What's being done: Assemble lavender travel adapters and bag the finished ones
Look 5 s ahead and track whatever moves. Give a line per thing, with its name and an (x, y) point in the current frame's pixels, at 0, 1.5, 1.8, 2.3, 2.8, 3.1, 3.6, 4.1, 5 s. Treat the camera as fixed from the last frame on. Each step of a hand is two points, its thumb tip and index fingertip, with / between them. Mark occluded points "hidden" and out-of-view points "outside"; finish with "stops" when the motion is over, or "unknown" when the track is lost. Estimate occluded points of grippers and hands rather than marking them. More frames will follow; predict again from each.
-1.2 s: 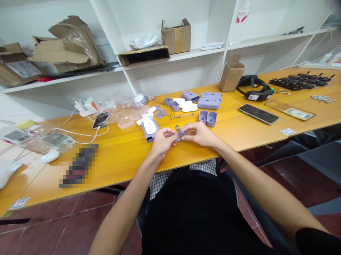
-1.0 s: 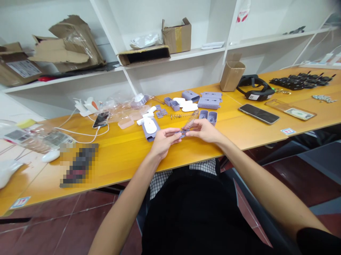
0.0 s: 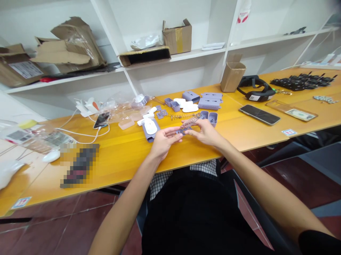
metal coil spring: (192, 121) (191, 125) (192, 124) (195, 120) (195, 124) (194, 124) (190, 122) (189, 121) (187, 141)

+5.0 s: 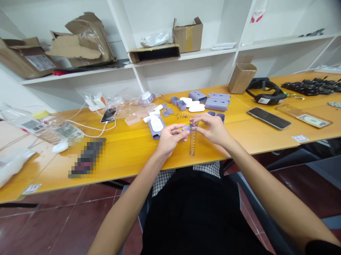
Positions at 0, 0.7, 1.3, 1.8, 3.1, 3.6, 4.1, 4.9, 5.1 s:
small lavender plastic plate: (189, 128) (189, 129) (192, 132) (191, 133) (187, 133) stops
metal coil spring: (193, 140) (205, 130) (203, 126) (202, 126) (194, 130) (194, 131) (191, 130) (191, 129) (188, 130)
left hand: (192, 132)/(186, 127) (192, 132)/(186, 127) (195, 137)/(189, 130) (194, 137)/(190, 130) (185, 134)/(184, 130) (187, 134)/(185, 131) (188, 135)/(186, 132) stops
right hand: (191, 128)/(191, 126) (193, 128)/(195, 130) (193, 132)/(199, 137) (194, 134)/(198, 137) (191, 137)/(191, 129) (191, 136)/(186, 131) (190, 137)/(185, 134) stops

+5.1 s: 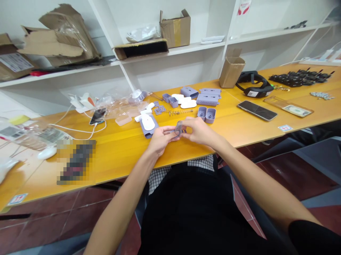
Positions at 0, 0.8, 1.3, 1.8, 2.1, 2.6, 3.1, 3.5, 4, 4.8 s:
metal coil spring: (180, 127) (173, 132) (172, 134) (169, 132) (177, 121) (167, 123) (166, 124) (162, 124) (165, 129) (178, 132)
right hand: (181, 135)/(176, 133) (183, 131)/(182, 128) (182, 133)/(182, 129) (180, 132)/(179, 127) (180, 129)/(181, 128) (178, 132)/(179, 129) (179, 133)/(180, 129) (180, 133)/(181, 128) (180, 132)/(183, 128) (181, 133)/(184, 128)

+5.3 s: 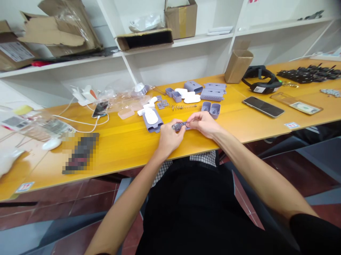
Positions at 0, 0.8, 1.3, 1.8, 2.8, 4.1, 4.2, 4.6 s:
metal coil spring: (177, 127) (187, 131) (181, 129) (182, 130) (180, 127) (165, 124) stops

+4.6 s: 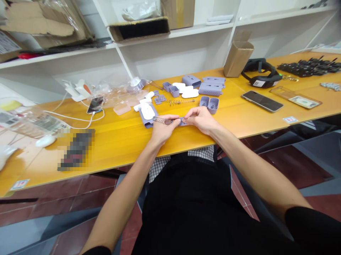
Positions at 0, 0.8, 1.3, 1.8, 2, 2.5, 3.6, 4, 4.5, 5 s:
metal coil spring: (164, 120) (168, 127) (166, 128) (163, 123) (161, 122) (158, 120) (164, 124) (164, 121) stops

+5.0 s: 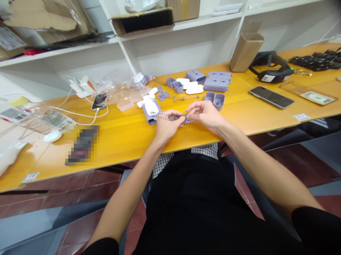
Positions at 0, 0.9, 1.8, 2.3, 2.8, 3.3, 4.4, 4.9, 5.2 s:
small lavender plastic plate: (185, 119) (184, 116) (179, 113) (173, 117) (175, 122) (180, 121) (180, 115) stops
metal coil spring: (167, 117) (168, 114) (180, 93) (188, 101) (195, 121) (199, 115) (184, 108) (186, 110) (194, 112)
left hand: (186, 117)/(183, 116) (188, 118)/(182, 113) (174, 104)/(175, 100) (167, 100)/(177, 109) (173, 108)/(176, 120) (185, 116)/(182, 125) (181, 121)/(179, 114) (182, 121)/(176, 115) (182, 121)/(176, 116)
right hand: (184, 119)/(187, 113) (179, 121)/(182, 117) (178, 113)/(180, 114) (174, 121)/(177, 117) (177, 125)/(176, 125) (183, 125)/(185, 121) (185, 117)/(180, 114) (185, 117)/(182, 114) (185, 118)/(184, 115)

